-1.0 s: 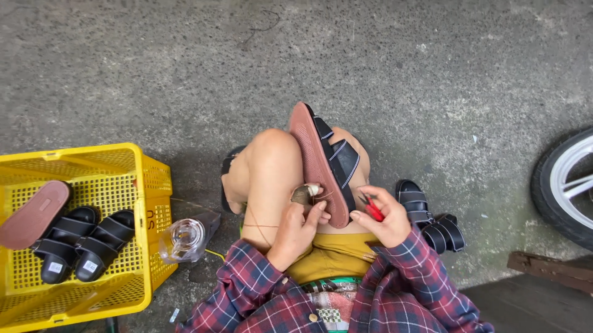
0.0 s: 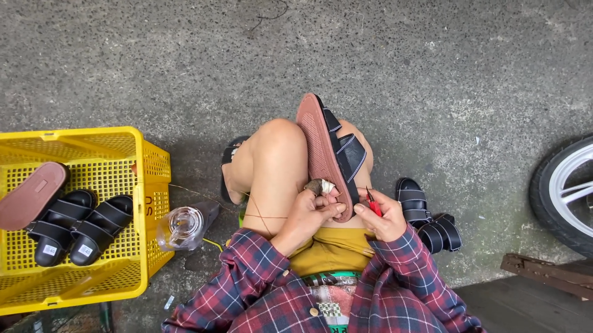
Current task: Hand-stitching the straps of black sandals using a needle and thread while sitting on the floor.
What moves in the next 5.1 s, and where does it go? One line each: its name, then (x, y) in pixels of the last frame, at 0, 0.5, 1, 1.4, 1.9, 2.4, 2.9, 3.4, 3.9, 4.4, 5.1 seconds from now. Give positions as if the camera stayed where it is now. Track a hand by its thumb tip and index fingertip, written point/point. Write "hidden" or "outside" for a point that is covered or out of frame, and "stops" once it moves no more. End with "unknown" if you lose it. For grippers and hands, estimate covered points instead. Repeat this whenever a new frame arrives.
black two-strap sandal with brown sole: (333, 156) (330, 157) (308, 160) (309, 156) (271, 125) (244, 124) (230, 123) (226, 138) (212, 151) (187, 138) (155, 144)
red thread snips: (373, 204) (370, 202) (330, 207) (350, 206) (349, 200) (346, 199) (345, 196) (345, 195) (342, 197) (343, 198) (342, 202)
left hand: (344, 206)/(336, 193) (341, 204)/(334, 193) (308, 222)/(281, 227) (290, 217)/(274, 218) (264, 203)/(246, 188) (253, 199)/(231, 179) (241, 197)/(227, 184) (230, 193)/(225, 179) (238, 197)/(232, 183) (224, 193)/(213, 198) (204, 196)/(205, 195)
right hand: (357, 207)/(355, 192) (352, 206)/(351, 191) (318, 210)/(307, 198) (338, 204)/(326, 199) (336, 196)/(324, 195) (333, 196)/(321, 194) (332, 193)/(320, 191) (332, 192)/(318, 190) (330, 194)/(318, 192) (330, 196)/(318, 193) (329, 199)/(318, 196)

